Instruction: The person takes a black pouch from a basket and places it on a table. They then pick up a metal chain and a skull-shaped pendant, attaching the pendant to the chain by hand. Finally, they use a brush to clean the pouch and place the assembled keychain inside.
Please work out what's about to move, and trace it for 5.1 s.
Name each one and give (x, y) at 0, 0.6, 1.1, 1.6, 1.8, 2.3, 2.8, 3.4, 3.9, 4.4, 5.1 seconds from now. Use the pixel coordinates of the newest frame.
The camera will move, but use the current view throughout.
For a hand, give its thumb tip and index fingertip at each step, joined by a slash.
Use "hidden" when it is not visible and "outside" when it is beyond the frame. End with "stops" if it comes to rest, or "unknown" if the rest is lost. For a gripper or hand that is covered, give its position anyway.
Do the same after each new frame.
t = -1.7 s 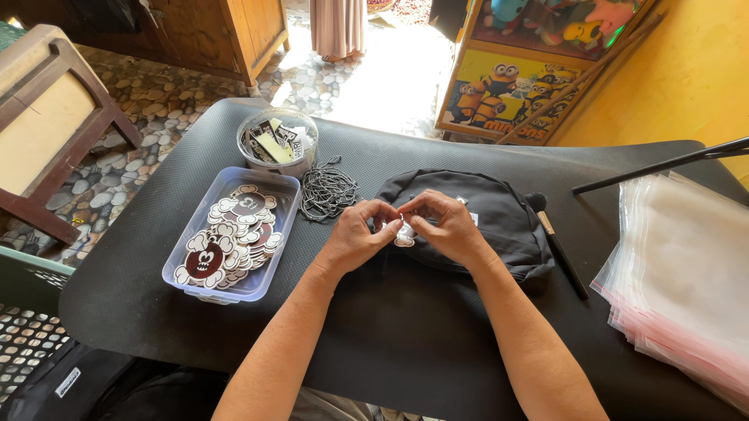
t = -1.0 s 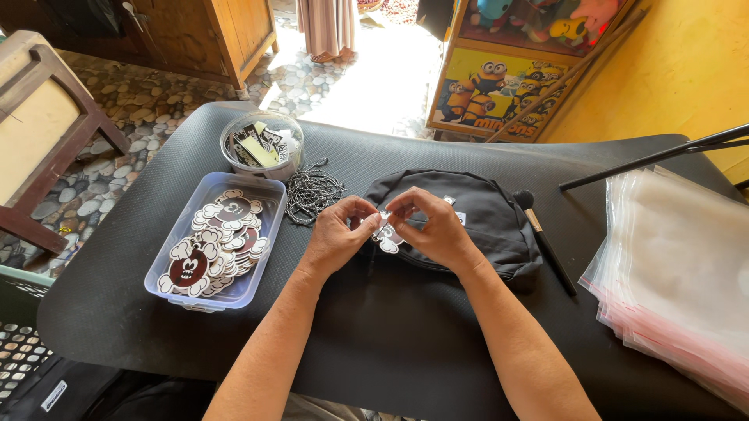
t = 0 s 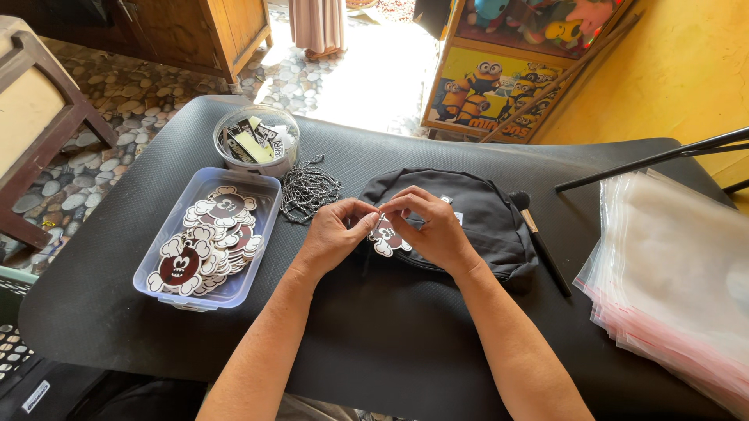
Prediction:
right hand: (389, 216)/(382, 213) (385, 216)/(377, 213) (385, 217)/(375, 206) (379, 222)/(372, 198) (376, 226)/(365, 205) (372, 233)/(361, 212) (379, 225)/(375, 211) (376, 222)/(368, 203) (375, 226)/(374, 207) (379, 225)/(377, 207) (381, 223)/(377, 217)

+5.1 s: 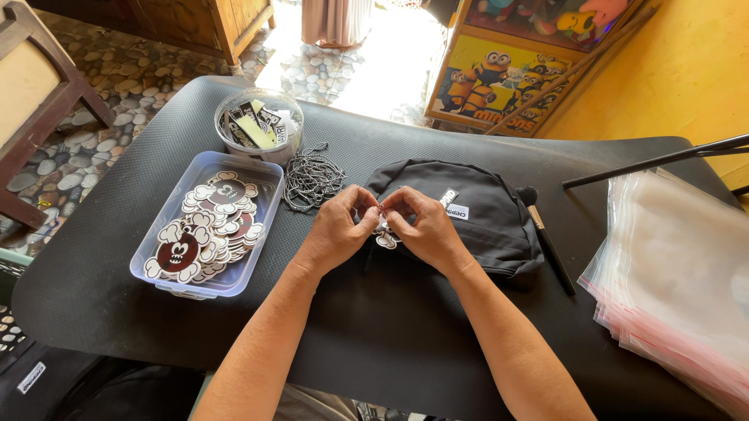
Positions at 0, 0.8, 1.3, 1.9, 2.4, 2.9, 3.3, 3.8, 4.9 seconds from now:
left hand: (378, 209)/(377, 208) (372, 210)/(374, 208) (375, 207)/(373, 201) (376, 206)/(375, 201) (378, 209)/(379, 202) (381, 208)/(376, 200) (373, 206)/(368, 195) (379, 203)/(372, 195) (378, 204)/(377, 200)
right hand: (387, 215)/(382, 208) (388, 215)/(383, 209) (388, 213)/(384, 200) (381, 209)/(377, 202) (379, 208)/(375, 194) (381, 207)/(375, 197) (374, 211)/(372, 195) (378, 207)/(377, 200) (379, 205)/(378, 194)

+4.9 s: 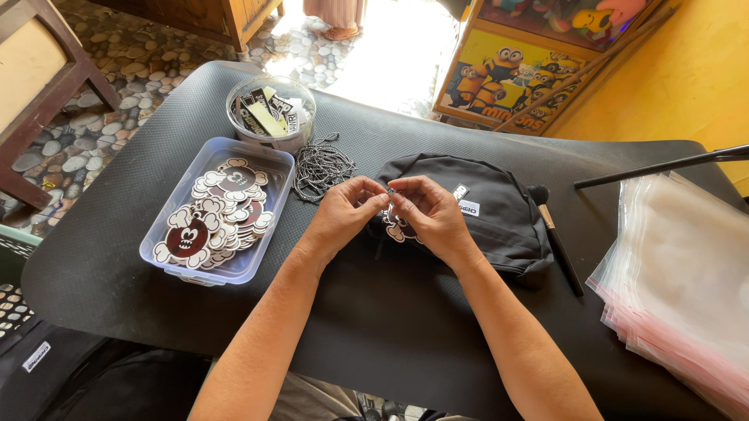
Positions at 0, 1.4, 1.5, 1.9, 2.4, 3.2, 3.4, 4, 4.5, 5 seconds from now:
left hand: (390, 197)/(389, 193) (391, 204)/(394, 203) (392, 206)/(394, 205) (394, 213)/(395, 213) (390, 208)/(392, 208) (386, 198)/(387, 206) (385, 197)/(387, 205) (387, 200)/(388, 207) (387, 201)/(389, 209) (381, 208)/(390, 207)
right hand: (391, 198)/(390, 187) (392, 209)/(392, 181) (389, 210)/(387, 177) (392, 217)/(388, 204) (391, 210)/(392, 202) (388, 208)/(390, 203) (388, 210)/(388, 203) (393, 206)/(388, 204) (389, 216)/(390, 206) (388, 212)/(385, 203)

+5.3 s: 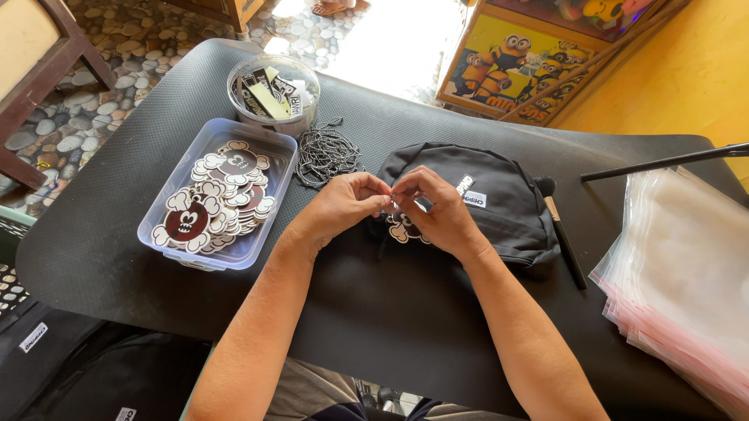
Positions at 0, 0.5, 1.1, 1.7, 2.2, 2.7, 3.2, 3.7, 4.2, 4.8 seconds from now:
right hand: (394, 197)/(393, 192) (391, 201)/(392, 195) (392, 203)/(390, 196) (396, 205)/(396, 203) (393, 211)/(389, 197) (395, 214)/(392, 197) (398, 212)/(394, 198) (400, 211)/(395, 203) (399, 212)/(395, 204) (399, 259)/(429, 214)

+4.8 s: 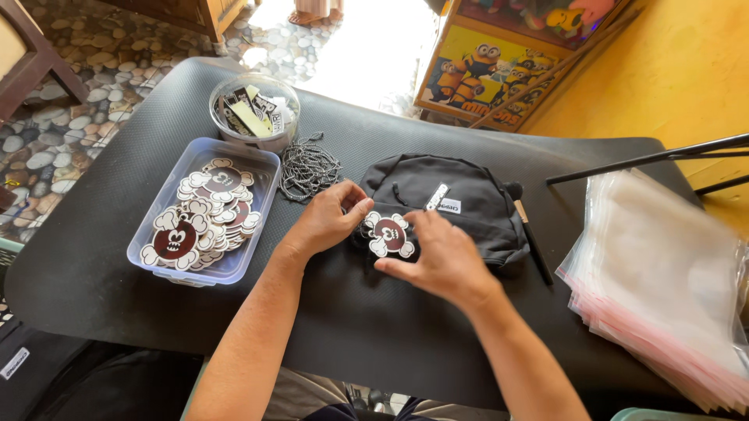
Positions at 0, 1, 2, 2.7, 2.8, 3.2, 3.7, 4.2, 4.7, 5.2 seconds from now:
skull-shaped pendant with chain: (389, 235) (417, 207) (454, 220) stops
black zippered pouch: (442, 212) (442, 212) (439, 210) (440, 210) (439, 210) (441, 218) (443, 227) (448, 225) (436, 226) (440, 233)
left hand: (369, 203)/(365, 202) (381, 225)/(375, 211) (365, 217)/(343, 214) (368, 219)/(349, 209) (369, 218)/(348, 209) (368, 220)/(352, 226) (383, 225)/(359, 209) (409, 253)/(381, 213) stops
right hand: (380, 265)/(405, 222) (408, 238)/(406, 218) (484, 259)/(488, 245) (501, 265)/(522, 248) (498, 266)/(522, 247) (499, 271)/(522, 254) (483, 254)/(487, 233) (430, 225)/(435, 216) (489, 241)/(504, 225) (524, 246)/(532, 235)

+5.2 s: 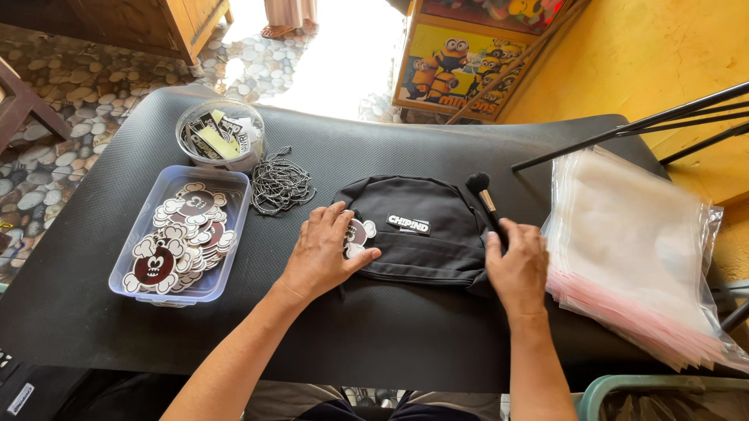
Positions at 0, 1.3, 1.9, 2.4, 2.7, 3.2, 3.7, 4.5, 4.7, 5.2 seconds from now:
black makeup brush: (496, 222) (430, 207) (420, 196) (434, 192) (436, 201) (520, 215) (515, 239) (534, 256) (482, 274) (450, 272)
left hand: (378, 255)/(351, 216) (348, 190)/(343, 194) (347, 191)/(344, 195) (348, 191)/(344, 196) (351, 192)/(345, 195) (354, 189)/(345, 193) (364, 206)/(359, 192) (399, 238)/(393, 219) (361, 241)/(347, 218) (355, 269)/(342, 227)
right hand: (493, 233)/(501, 221) (445, 221)/(442, 206) (425, 198)/(426, 193) (441, 193)/(439, 189) (441, 203)/(438, 196) (523, 206)/(521, 207) (532, 236)/(525, 237) (549, 247)/(540, 249) (495, 256)/(483, 264) (477, 254)/(462, 258)

